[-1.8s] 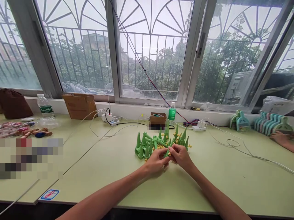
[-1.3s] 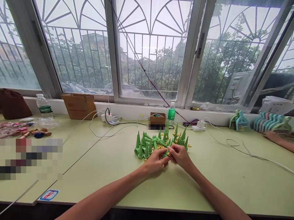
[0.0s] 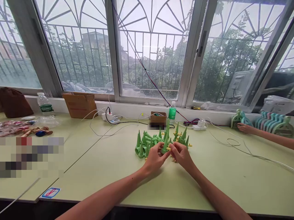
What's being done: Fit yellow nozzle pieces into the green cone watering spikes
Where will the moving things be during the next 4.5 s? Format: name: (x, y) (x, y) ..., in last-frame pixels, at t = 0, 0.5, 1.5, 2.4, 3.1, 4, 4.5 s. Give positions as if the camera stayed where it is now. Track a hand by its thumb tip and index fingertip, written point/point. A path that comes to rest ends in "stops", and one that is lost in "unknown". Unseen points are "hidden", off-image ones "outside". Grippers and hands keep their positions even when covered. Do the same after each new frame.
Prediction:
green cone watering spike: (165, 145) (166, 145) (166, 150) (168, 151) stops
left hand: (171, 151)/(168, 148) (171, 151)/(168, 147) (170, 151)/(164, 154) (168, 155)/(164, 158) (170, 151)/(163, 154) (171, 151)/(165, 154) (168, 145)/(167, 153)

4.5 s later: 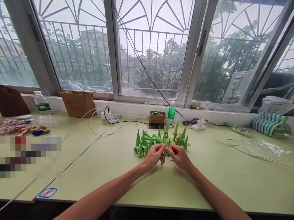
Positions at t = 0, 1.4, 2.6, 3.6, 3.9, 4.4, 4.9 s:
left hand: (167, 145)/(166, 153) (166, 147)/(166, 158) (167, 147)/(167, 158) (166, 147)/(166, 157) (167, 146)/(166, 157) (168, 147)/(165, 149) (167, 152)/(165, 154)
right hand: (167, 148)/(174, 155) (165, 156)/(171, 160) (165, 156)/(170, 161) (163, 155)/(171, 160) (163, 155)/(171, 159) (168, 149)/(174, 156) (173, 143)/(176, 150)

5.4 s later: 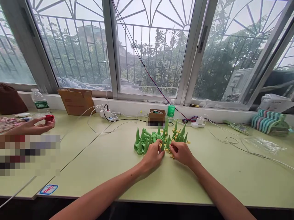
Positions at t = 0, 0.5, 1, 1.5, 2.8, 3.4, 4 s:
left hand: (164, 151)/(164, 147) (164, 147)/(161, 147) (165, 151)/(162, 153) (166, 148)/(162, 153) (164, 153)/(165, 148) (165, 150)/(164, 150) (165, 143)/(165, 142)
right hand: (171, 146)/(174, 151) (174, 155)/(175, 156) (173, 153)/(174, 156) (171, 150)/(172, 153) (171, 143)/(171, 146) stops

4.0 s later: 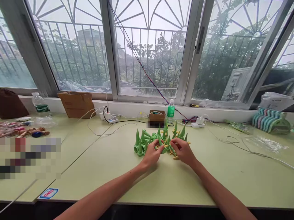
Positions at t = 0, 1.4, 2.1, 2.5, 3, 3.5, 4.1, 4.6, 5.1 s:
right hand: (171, 143)/(171, 146) (168, 146)/(168, 148) (168, 147)/(168, 150) (168, 146)/(169, 151) (168, 145)/(171, 153) (167, 147)/(168, 150) (168, 148)/(169, 151) (168, 146)/(173, 153) (168, 146)/(172, 152)

